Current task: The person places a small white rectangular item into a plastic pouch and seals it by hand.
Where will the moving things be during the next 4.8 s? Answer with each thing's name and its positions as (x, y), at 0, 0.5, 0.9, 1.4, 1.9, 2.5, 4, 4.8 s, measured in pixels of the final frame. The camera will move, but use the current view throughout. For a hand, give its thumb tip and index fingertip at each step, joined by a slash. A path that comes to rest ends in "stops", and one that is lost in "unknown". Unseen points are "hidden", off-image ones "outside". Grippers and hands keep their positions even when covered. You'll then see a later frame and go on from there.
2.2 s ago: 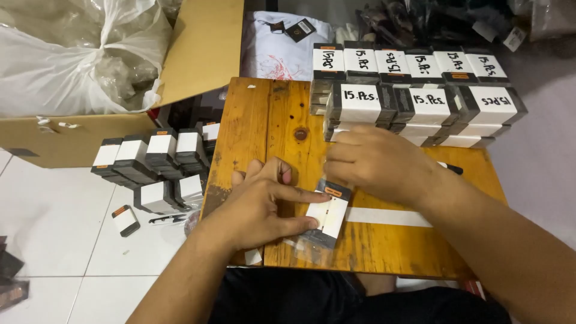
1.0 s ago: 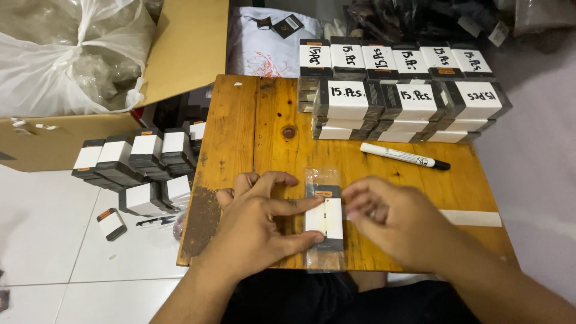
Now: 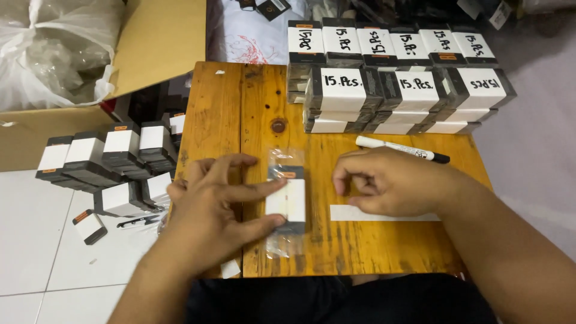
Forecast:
black and white card bundle in clear plastic wrap: (286, 200) (303, 207) stops
left hand: (284, 227)/(286, 188) (300, 232)/(301, 193) stops
right hand: (354, 206)/(343, 204) (341, 215)/(330, 188) (338, 217)/(316, 176) (339, 216)/(312, 178) (354, 207)/(335, 198) (351, 212)/(337, 217) (343, 224)/(330, 209) (351, 213)/(328, 213)

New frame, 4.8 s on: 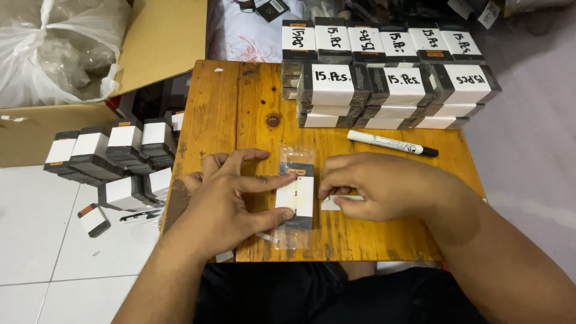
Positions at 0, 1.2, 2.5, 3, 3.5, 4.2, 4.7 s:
small piece of white tape: (330, 203) (330, 203) (337, 193) (332, 180) (299, 187) (288, 191) (287, 192)
right hand: (340, 202)/(319, 202) (330, 202)/(321, 199) (332, 191)/(335, 199) (333, 171)/(330, 176) (297, 188)/(302, 167) (283, 191)/(299, 181) (281, 194)/(306, 182)

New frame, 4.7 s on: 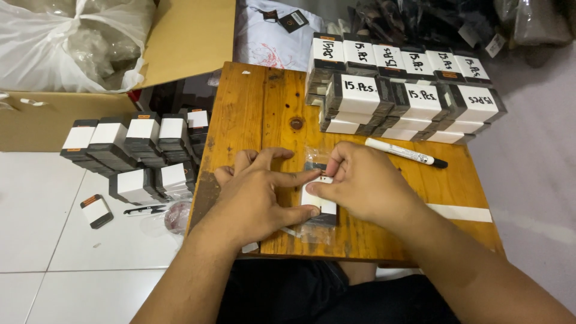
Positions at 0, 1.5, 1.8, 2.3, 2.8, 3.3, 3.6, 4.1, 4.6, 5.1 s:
black and white card bundle in clear plastic wrap: (320, 195) (322, 193) (321, 192) (339, 122) (339, 136) (341, 142) (343, 146) (330, 143) (334, 137) (312, 133)
left hand: (316, 214)/(320, 177) (300, 182)/(284, 161) (308, 189)/(297, 179) (325, 122)/(309, 75) (335, 141)/(325, 96) (336, 156)/(324, 103) (335, 160)/(334, 109) (326, 156)/(341, 123) (327, 140)/(317, 100) (308, 118)/(296, 104)
right hand: (306, 191)/(330, 182) (315, 193)/(338, 181) (314, 194)/(333, 178) (349, 122)/(368, 92) (345, 140)/(365, 98) (378, 127)/(370, 113) (366, 134)/(361, 130) (365, 134)/(366, 130) (383, 119)/(409, 79) (320, 181)/(327, 122)

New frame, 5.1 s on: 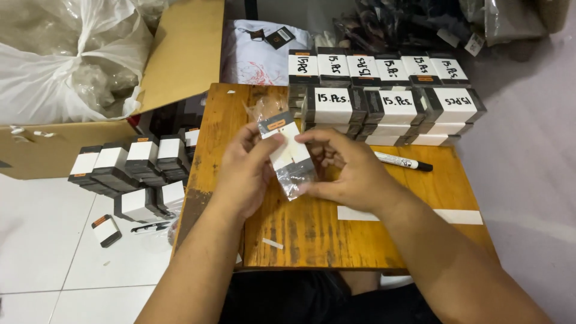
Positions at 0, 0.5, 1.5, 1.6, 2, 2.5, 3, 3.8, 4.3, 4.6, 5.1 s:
black and white card bundle in clear plastic wrap: (286, 149) (277, 162) (282, 162) (282, 162) (260, 150) (258, 145) (270, 146) (280, 151) (284, 156) stops
left hand: (281, 136)/(273, 122) (285, 132)/(284, 132) (301, 165)/(298, 163) (300, 166)/(299, 164) (262, 133)/(274, 120) (259, 135)/(266, 108) (274, 137)/(260, 120) (285, 138)/(259, 122) (284, 140)/(270, 133) (291, 145)/(283, 148) (295, 148)/(286, 139)
right hand: (296, 196)/(298, 139) (280, 196)/(280, 158) (284, 194)/(297, 182) (284, 195)/(296, 183) (292, 176)/(301, 175) (286, 171)/(309, 171) (335, 153)/(332, 137) (308, 211)/(308, 123) (297, 190)/(284, 145) (300, 189)/(282, 140) (302, 187)/(286, 135)

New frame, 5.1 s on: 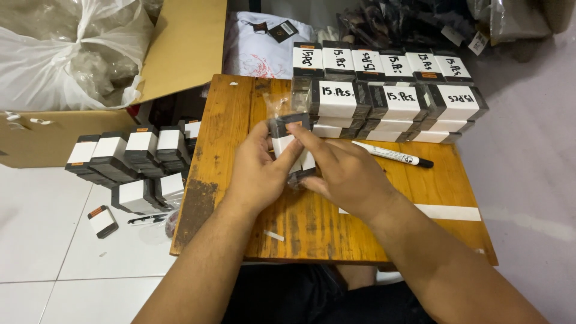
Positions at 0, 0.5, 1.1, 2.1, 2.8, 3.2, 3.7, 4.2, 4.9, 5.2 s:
black and white card bundle in clear plastic wrap: (292, 147) (268, 131) (258, 129) (298, 153) (311, 153) (312, 163) (317, 191) (297, 157) stops
left hand: (299, 138)/(290, 130) (269, 114)/(260, 112) (254, 106)/(250, 110) (316, 155)/(282, 120) (328, 165)/(319, 131) (331, 174)/(322, 130) (334, 206)/(337, 156) (314, 162)/(298, 127) (311, 156)/(299, 125) (307, 159)/(299, 131)
right hand: (305, 179)/(291, 125) (291, 163)/(299, 159) (291, 159)/(314, 161) (330, 142)/(346, 101) (357, 128)/(359, 107) (360, 123)/(354, 98) (341, 152)/(337, 144) (315, 179)/(324, 114) (309, 166)/(323, 118) (308, 171)/(320, 119)

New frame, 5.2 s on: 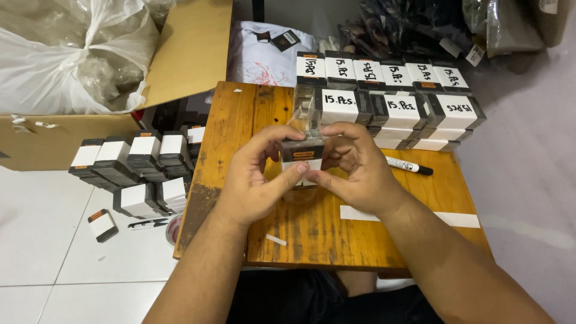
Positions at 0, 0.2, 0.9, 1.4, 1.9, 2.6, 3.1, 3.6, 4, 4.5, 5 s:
black and white card bundle in clear plastic wrap: (301, 163) (301, 164) (302, 168) (304, 165) (305, 168) (303, 175) (305, 174) (303, 171) (304, 173) (308, 177) (311, 174)
left hand: (308, 164)/(301, 137) (310, 165)/(302, 136) (309, 165)/(305, 142) (294, 155)/(297, 121) (299, 162)/(301, 147) (298, 159)/(301, 149) (303, 159)/(298, 151) (306, 157)/(294, 143) (308, 166)/(291, 143) (314, 169)/(301, 159) (313, 164)/(301, 146)
right hand: (309, 176)/(322, 125) (310, 179)/(320, 129) (306, 180)/(308, 136) (308, 181)/(314, 134) (308, 182)/(310, 136) (308, 186)/(303, 145) (308, 186)/(302, 146) (318, 171)/(304, 147) (313, 165)/(304, 156) (321, 169)/(313, 159) (316, 165)/(310, 143)

